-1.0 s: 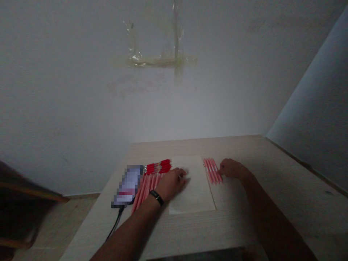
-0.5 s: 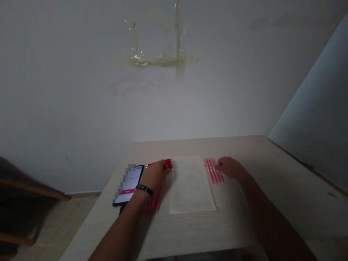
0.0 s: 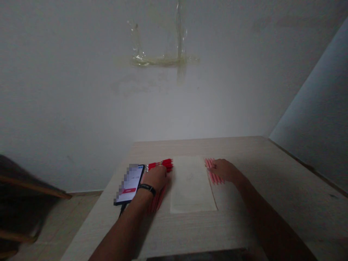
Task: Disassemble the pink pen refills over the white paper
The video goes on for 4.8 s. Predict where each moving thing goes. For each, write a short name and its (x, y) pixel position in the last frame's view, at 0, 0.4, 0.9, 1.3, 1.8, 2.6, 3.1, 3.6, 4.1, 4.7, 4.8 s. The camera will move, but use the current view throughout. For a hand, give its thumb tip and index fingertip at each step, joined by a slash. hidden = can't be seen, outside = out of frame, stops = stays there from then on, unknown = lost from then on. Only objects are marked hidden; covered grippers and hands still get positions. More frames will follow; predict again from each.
pink pen barrel: (162, 197) (168, 192) (181, 166) (183, 164) (186, 172) (187, 173) (185, 171) stops
pink pen grip section: hidden hidden (191, 175) (194, 171) (196, 168) (195, 171) stops
right hand: (210, 168)/(215, 174) (209, 169)/(214, 173) (197, 172)/(196, 179) (197, 172)/(198, 176) (197, 166)/(200, 171) (193, 171)/(196, 175) (195, 169)/(197, 174) (194, 172)/(196, 172) (194, 173)/(195, 172) (194, 174)/(195, 172) (194, 171)/(196, 174)

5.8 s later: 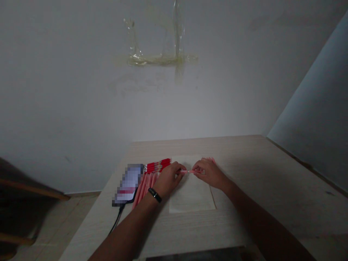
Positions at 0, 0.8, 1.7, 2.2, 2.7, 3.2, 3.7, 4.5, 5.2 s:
pink pen grip section: (194, 172) (197, 169) (198, 170) (194, 174) (193, 173) (193, 172) (198, 166) (204, 162) (198, 171)
white ink refill: hidden (191, 166) (191, 167) (189, 174) (188, 177) (187, 176) (191, 172) (188, 169) (186, 172)
left hand: (184, 173)/(186, 172) (180, 169)/(181, 167) (182, 175)/(180, 172) (184, 174)/(186, 173) (187, 180)/(189, 178) (186, 179)/(189, 179) (184, 178)/(187, 178) (181, 177)/(182, 177) (182, 178)/(183, 177)
right hand: (194, 173)/(195, 172) (202, 174)/(195, 170) (201, 173)/(195, 170) (199, 178)/(192, 174) (197, 174)/(193, 175) (197, 173)/(193, 173) (201, 166)/(198, 166) (204, 163)/(202, 163) (197, 172)/(196, 171)

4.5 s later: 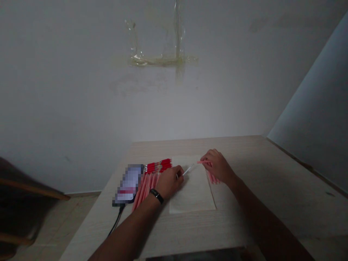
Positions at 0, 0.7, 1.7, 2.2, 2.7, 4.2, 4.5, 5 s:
pink pen grip section: (204, 162) (198, 171) (197, 173) stops
white ink refill: (188, 170) (187, 173) (189, 174) (188, 174) (188, 173) (191, 179) stops
right hand: (204, 163)/(203, 163) (197, 173)/(196, 172) (197, 171)/(198, 172) (199, 172)/(200, 173) (204, 176)/(202, 176) (199, 179)/(197, 180) stops

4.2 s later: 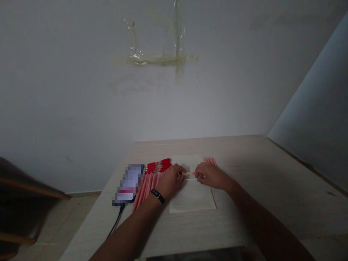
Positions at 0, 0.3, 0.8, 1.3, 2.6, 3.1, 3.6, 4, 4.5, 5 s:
left hand: (184, 176)/(186, 174) (182, 174)/(182, 172) (182, 174)/(181, 172) (182, 174)/(180, 173) (181, 175)/(180, 170) (181, 177)/(180, 174) stops

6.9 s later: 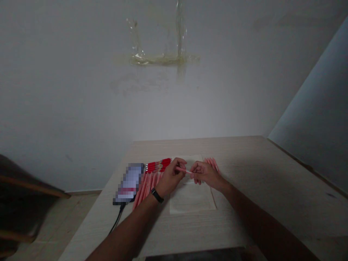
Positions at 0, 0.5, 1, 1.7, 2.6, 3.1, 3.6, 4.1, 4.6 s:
left hand: (188, 170)/(186, 165) (189, 169)/(186, 166) (188, 169)/(185, 167) (185, 178)/(190, 173) (182, 175)/(185, 171) (182, 176)/(186, 172) (186, 175)/(188, 168) (187, 171)/(187, 165) (189, 174)/(187, 171)

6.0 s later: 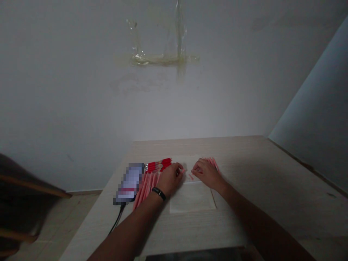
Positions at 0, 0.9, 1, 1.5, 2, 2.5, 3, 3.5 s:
left hand: (183, 172)/(183, 170) (183, 171)/(181, 169) (179, 167)/(178, 166) (167, 156)/(162, 165) (169, 156)/(163, 166) (171, 157)/(167, 166) (172, 159)/(171, 163) unknown
right hand: (192, 171)/(195, 172) (195, 169)/(197, 171) (199, 167)/(200, 169) (214, 159)/(218, 162) (211, 157)/(219, 164) (210, 158)/(218, 165) (209, 158)/(216, 165) (209, 158)/(214, 165)

